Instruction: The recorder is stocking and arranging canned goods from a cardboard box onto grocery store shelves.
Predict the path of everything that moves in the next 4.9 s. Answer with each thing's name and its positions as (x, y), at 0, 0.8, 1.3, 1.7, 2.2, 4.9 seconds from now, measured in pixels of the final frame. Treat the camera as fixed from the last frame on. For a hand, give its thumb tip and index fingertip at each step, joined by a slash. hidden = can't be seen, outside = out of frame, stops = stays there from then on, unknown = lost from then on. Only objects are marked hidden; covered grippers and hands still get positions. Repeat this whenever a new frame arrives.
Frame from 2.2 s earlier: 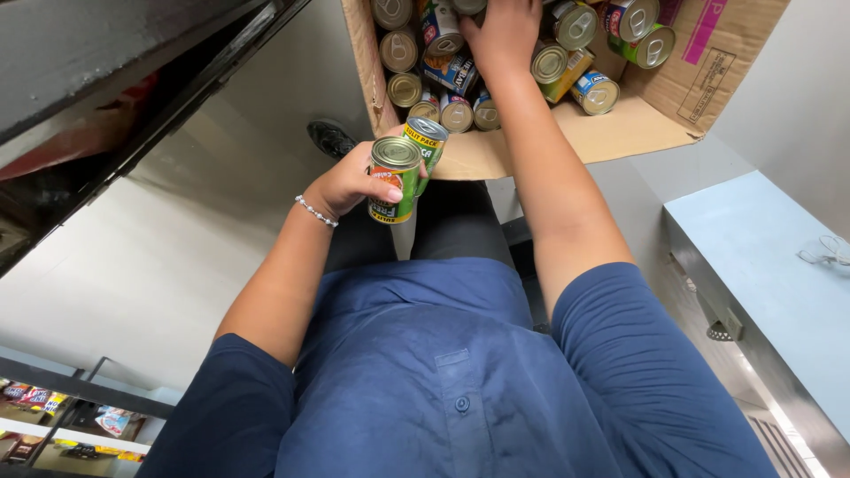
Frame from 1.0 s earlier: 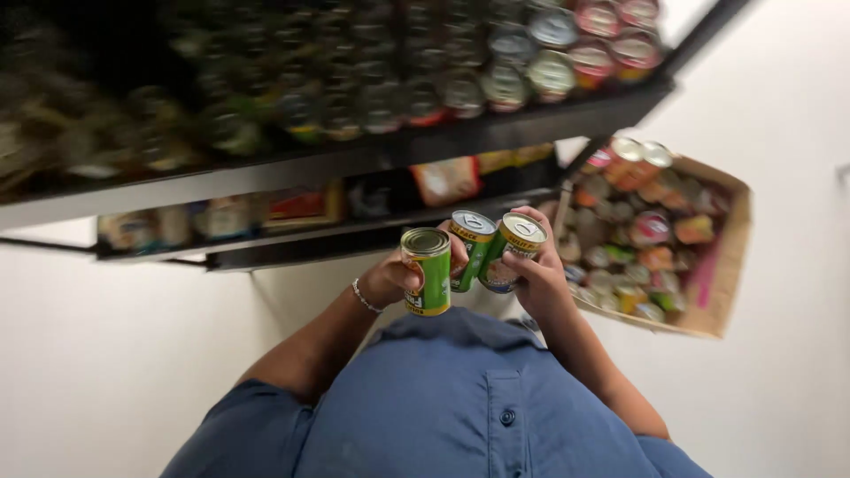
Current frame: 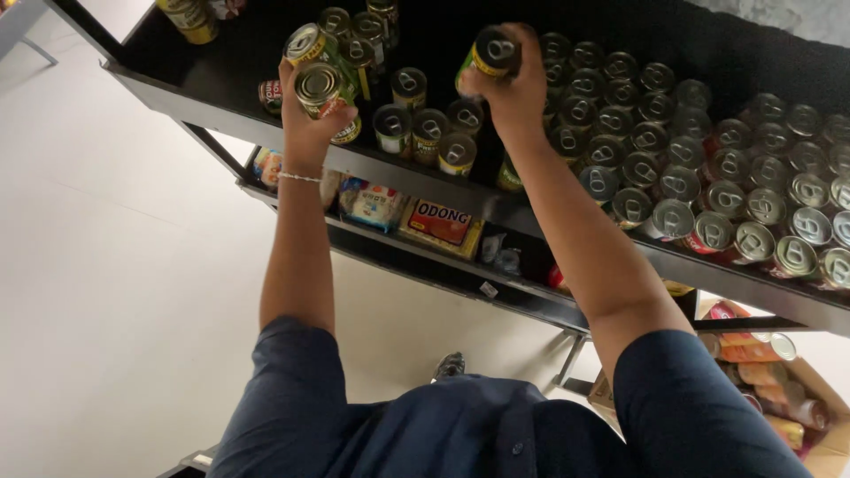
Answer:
green Fresca can with plain gold end: (324, 101) (363, 113) (359, 92) (359, 93) (345, 101) hidden
green Fresca can with silver pull-tab lid: (313, 53) (385, 77) (383, 80) (381, 83) (381, 83) hidden
green can with yellow rim band: (489, 60) (506, 65) (506, 65) (506, 65) (506, 65) hidden
left hand: (358, 113)/(328, 59) (370, 126)/(367, 69) (380, 123)/(370, 62) (387, 126)/(357, 66) (365, 97)/(353, 83) (642, 394)/(643, 359)
right hand: (471, 79)/(500, 38) (406, 93)/(400, 39) (386, 97)/(384, 72) (417, 152)/(409, 127) (505, 240)/(492, 234) (662, 389)/(671, 370)

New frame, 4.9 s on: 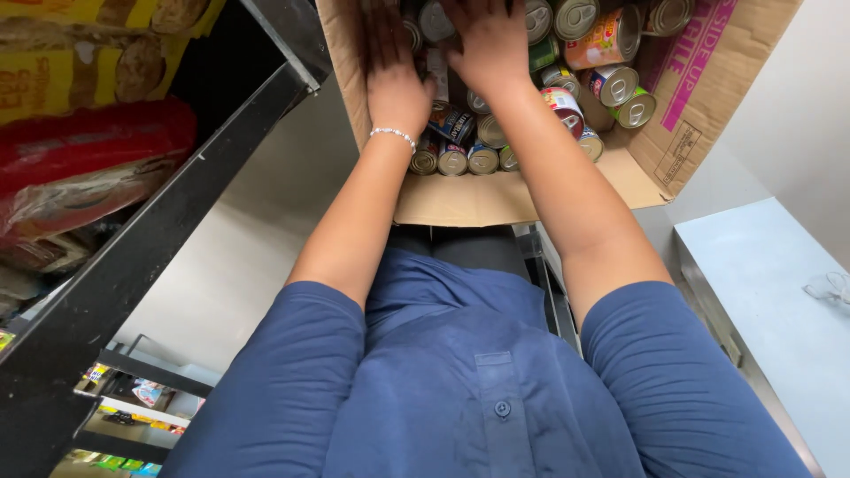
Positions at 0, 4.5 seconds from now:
lime green can with colorful label: (634, 109) outside
left hand: (431, 70)/(391, 13) outside
right hand: (447, 45)/outside outside

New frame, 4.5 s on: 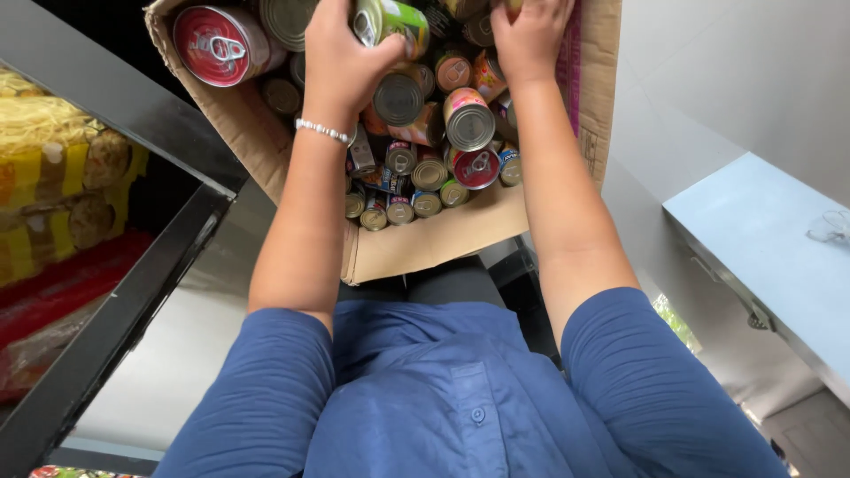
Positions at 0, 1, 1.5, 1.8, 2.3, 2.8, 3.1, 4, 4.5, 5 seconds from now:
lime green can with colorful label: (392, 24) (416, 75) (390, 263) outside outside outside outside outside outside outside
short orange-yellow labeled can: (511, 8) (536, 69) (610, 15) stops
left hand: (397, 37)/(372, 1) (428, 99)/(409, 40) (392, 249)/(380, 207) outside/(114, 431) outside outside outside outside outside outside
right hand: (499, 1)/outside (516, 105)/(569, 61) (387, 285)/(406, 217) (237, 441)/(251, 364) outside outside outside outside outside outside

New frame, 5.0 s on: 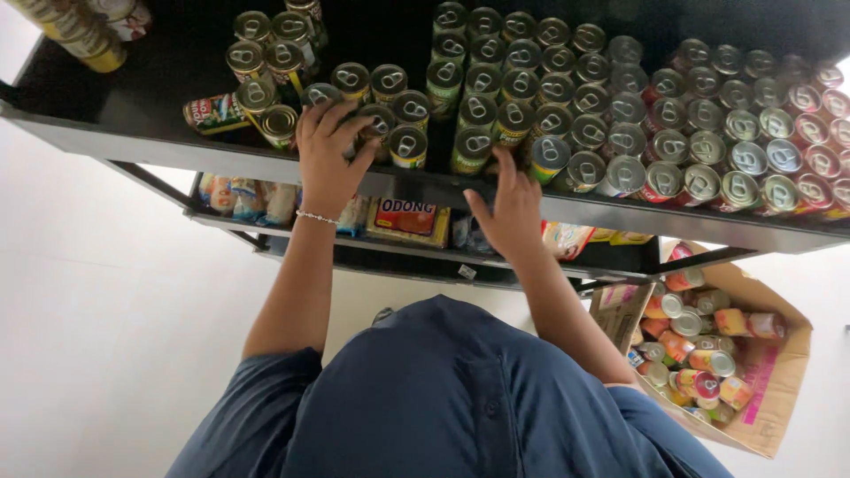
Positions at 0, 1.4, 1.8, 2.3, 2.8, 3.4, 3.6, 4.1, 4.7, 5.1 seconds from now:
green Fresca can with plain gold end: (279, 127) (279, 127) (279, 127) (279, 127) (279, 127) (279, 127) (279, 127) (277, 129) (275, 131) (357, 208)
green and orange Fresca can: hidden (483, 222) (494, 220) (520, 151) (506, 156) stops
left hand: (373, 139)/(368, 121) (489, 205)/(504, 174) (500, 208)/(510, 177) (521, 171)/(543, 115) (505, 175)/(524, 142) (445, 132)/(442, 89) (419, 127)/(432, 95) (314, 104)/(319, 76) (275, 149)/(260, 127) (312, 164)/(307, 134)
right hand: (468, 194)/(501, 148) (492, 206)/(476, 198) (491, 233)/(502, 190) (538, 217)/(558, 190) (532, 232)/(531, 227) (482, 238)/(482, 234) (467, 240)/(465, 235) (404, 218)/(405, 188) (314, 214)/(322, 177) (316, 216)/(341, 174)

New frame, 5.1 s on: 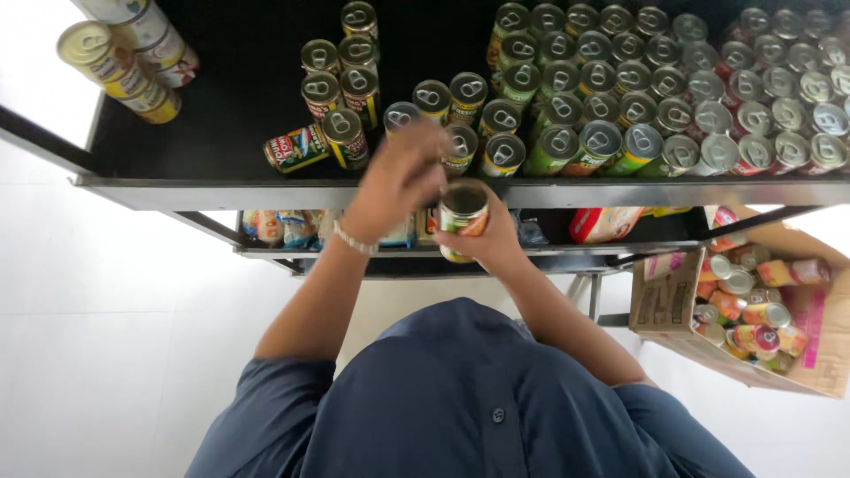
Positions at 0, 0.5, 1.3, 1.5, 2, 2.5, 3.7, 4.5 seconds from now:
green Fresca can with plain gold end: (462, 222) (505, 240) (520, 278) (520, 275) hidden hidden (587, 282) hidden
green Fresca can with silver pull-tab lid: (402, 121) (447, 137) (512, 201) (504, 197) (522, 243) (525, 247) (601, 251) hidden
green Fresca can with gold pull-tab lid: (458, 146) (458, 146) (458, 146) (458, 146) (458, 146) (458, 146) (462, 153) (642, 218)
left hand: (446, 185)/(446, 155) (470, 160)/(453, 95) (538, 214)/(536, 166) (529, 200)/(523, 158) (547, 274)/(545, 204) (552, 284)/(545, 228) (484, 176)/(480, 122) (683, 264)/(684, 174)
right hand: (439, 237)/(452, 190) (475, 254)/(487, 211) (531, 222)/(496, 225) (527, 219)/(495, 223) (523, 244)/(501, 244) (551, 252)/(527, 244) (591, 289)/(581, 244) (578, 281)/(575, 247)

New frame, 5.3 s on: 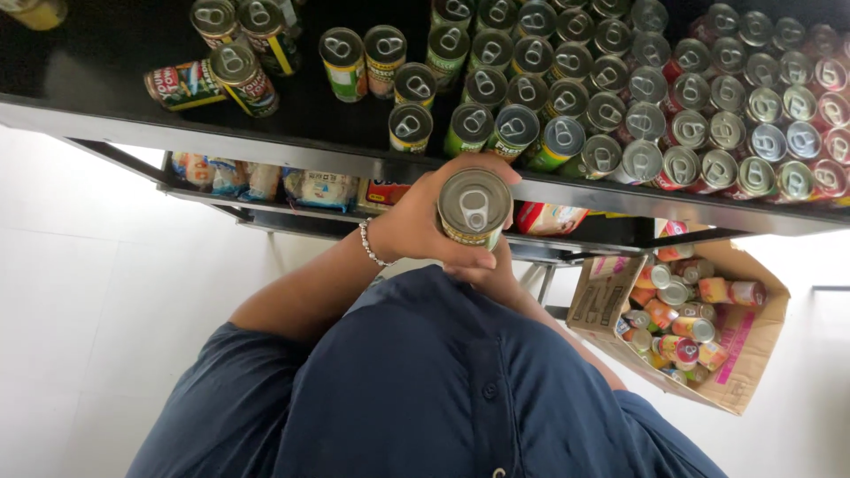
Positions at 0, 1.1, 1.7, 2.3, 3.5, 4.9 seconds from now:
green Fresca can with plain gold end: hidden hidden (476, 269) (462, 269) (408, 271) (483, 279)
green Fresca can with silver pull-tab lid: hidden (509, 253) (500, 227) (490, 224) (440, 227) (503, 243)
lime green can with colorful label: (448, 50) (448, 50) (448, 50) (448, 50) (448, 50) (426, 48)
green Fresca can with gold pull-tab lid: (474, 207) (484, 191) (457, 196) (447, 196) (383, 194) (473, 217)
yellow-banded can with gold pull-tab lid: (409, 127) (409, 127) (409, 127) (419, 114) hidden (279, 92)
yellow-banded can with gold pull-tab lid: (413, 86) (413, 86) (419, 77) (424, 68) hidden (314, 60)
left hand: (490, 267)/(510, 178) (488, 215)/(487, 160) (432, 126)/(438, 72) (437, 129)/(435, 111) (361, 78)/(360, 24) (439, 53)/outside
right hand: (449, 269)/(459, 225) (497, 295)/(484, 218) (484, 271)/(465, 223) (473, 266)/(459, 222) (415, 265)/(415, 221) (488, 283)/(478, 238)

